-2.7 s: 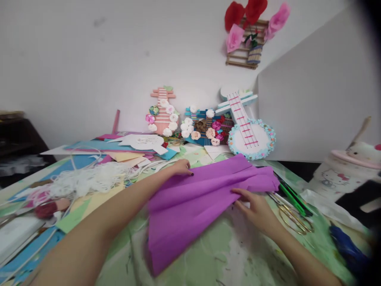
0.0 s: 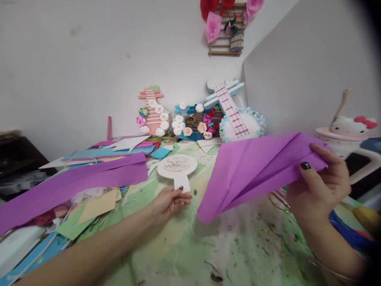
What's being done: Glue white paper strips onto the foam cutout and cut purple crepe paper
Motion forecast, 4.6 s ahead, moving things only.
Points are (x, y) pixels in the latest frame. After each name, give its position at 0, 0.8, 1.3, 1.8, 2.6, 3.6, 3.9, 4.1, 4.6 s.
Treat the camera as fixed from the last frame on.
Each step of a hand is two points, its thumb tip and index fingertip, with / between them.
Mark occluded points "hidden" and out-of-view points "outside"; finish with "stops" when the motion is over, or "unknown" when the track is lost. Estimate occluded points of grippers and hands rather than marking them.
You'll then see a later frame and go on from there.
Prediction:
wide purple crepe paper sheet: (259, 169) (249, 203) (219, 194) (208, 162) (179, 170) (189, 173) (189, 173) (187, 178) (188, 177)
white foam cutout with paper strips: (178, 169) (204, 221) stops
left hand: (183, 190)/(184, 191) (200, 157)/(209, 181) (194, 146)/(208, 152) (165, 153)/(161, 149) (169, 187)/(165, 184) (155, 187)/(152, 183) (129, 183)/(129, 178) (130, 182)/(132, 180) (145, 183)/(146, 174)
right hand: (301, 166)/(321, 149) (278, 155)/(297, 122) (209, 127)/(208, 93) (214, 130)/(208, 129) (201, 141)/(203, 134) (244, 176)/(245, 170) (251, 175)/(247, 170) (253, 176)/(247, 171) (251, 175)/(243, 170)

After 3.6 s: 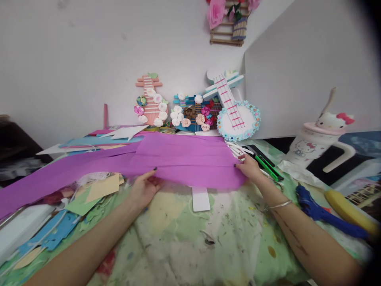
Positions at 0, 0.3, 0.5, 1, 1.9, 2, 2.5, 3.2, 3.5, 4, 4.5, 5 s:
left hand: (156, 172)/(154, 168) (131, 169)/(131, 163) (132, 167)/(133, 166) (146, 169)/(146, 161) (138, 164)/(139, 157) (138, 165)/(139, 157) (180, 186)/(186, 173) (192, 203)/(198, 188) stops
right hand: (237, 165)/(239, 159) (244, 164)/(240, 160) (245, 165)/(240, 161) (244, 164)/(237, 160) (237, 164)/(237, 155) (238, 165)/(237, 156) (239, 166)/(237, 156) (241, 166)/(237, 157) (241, 166)/(237, 158) stops

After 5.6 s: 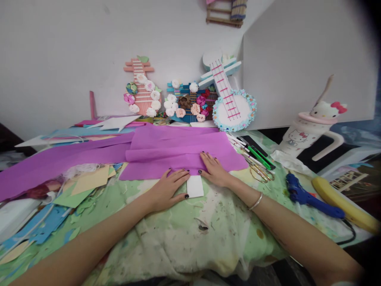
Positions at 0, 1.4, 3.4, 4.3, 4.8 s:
wide purple crepe paper sheet: (180, 152) (179, 151) (182, 171) (186, 177) (180, 164)
white foam cutout with paper strips: (195, 186) (189, 181) (226, 189) (257, 180) (258, 163)
left hand: (187, 195)/(192, 176) (181, 179)/(189, 175) (169, 142)/(169, 136) (174, 143)/(171, 144) (142, 117)/(139, 120)
right hand: (199, 170)/(200, 154) (189, 183)/(196, 171) (228, 196)/(224, 178) (254, 189)/(249, 170) (254, 171)/(247, 155)

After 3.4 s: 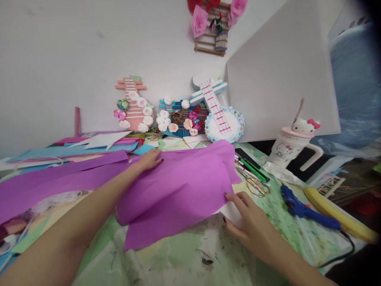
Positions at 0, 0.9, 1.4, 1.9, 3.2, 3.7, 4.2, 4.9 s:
wide purple crepe paper sheet: (179, 191) (183, 197) (177, 184) (134, 196) (164, 206) (153, 209) (157, 212) (148, 213)
white foam cutout with paper strips: (229, 211) (258, 200) (256, 181) (224, 175) (233, 181) (224, 173) hidden hidden
left hand: (162, 159)/(163, 152) (169, 160)/(165, 160) (135, 135)/(131, 138) (103, 157)/(93, 159) (114, 254)/(145, 230) (125, 160)/(123, 164) (131, 164)/(131, 164) (114, 177)/(116, 164)
right hand: (230, 218)/(224, 197) (256, 207)/(247, 187) (253, 188)/(244, 171) (227, 181)/(216, 171) (229, 181)/(221, 179) (224, 180)/(216, 170) (219, 156)/(216, 158) (205, 158)/(201, 155)

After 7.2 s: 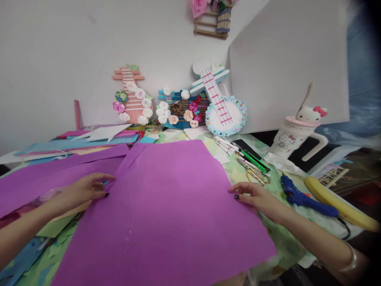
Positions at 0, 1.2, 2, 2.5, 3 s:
wide purple crepe paper sheet: (167, 208) (170, 195) (168, 197) (165, 196) (168, 196)
right hand: (235, 199)/(229, 193) (199, 149)/(202, 144) (198, 146)/(199, 145) (197, 146)/(200, 145) (197, 142)/(200, 146)

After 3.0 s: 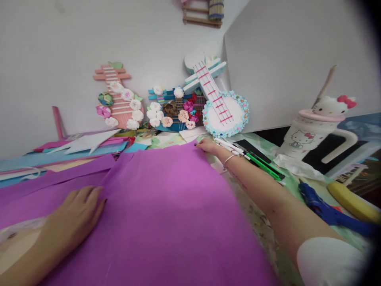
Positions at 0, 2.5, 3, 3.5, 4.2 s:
wide purple crepe paper sheet: (164, 214) (131, 237) stops
blue hot glue gun: (326, 212) (323, 208) (327, 207) (375, 201) (219, 158)
left hand: (106, 201)/(105, 194) (176, 168)/(175, 170) (183, 167)/(184, 166) (186, 169)/(185, 168) (175, 154)/(178, 151)
right hand: (195, 146)/(198, 150) (349, 223)/(332, 204) (346, 223)/(334, 207) (371, 225)/(367, 205) (216, 171)/(223, 174)

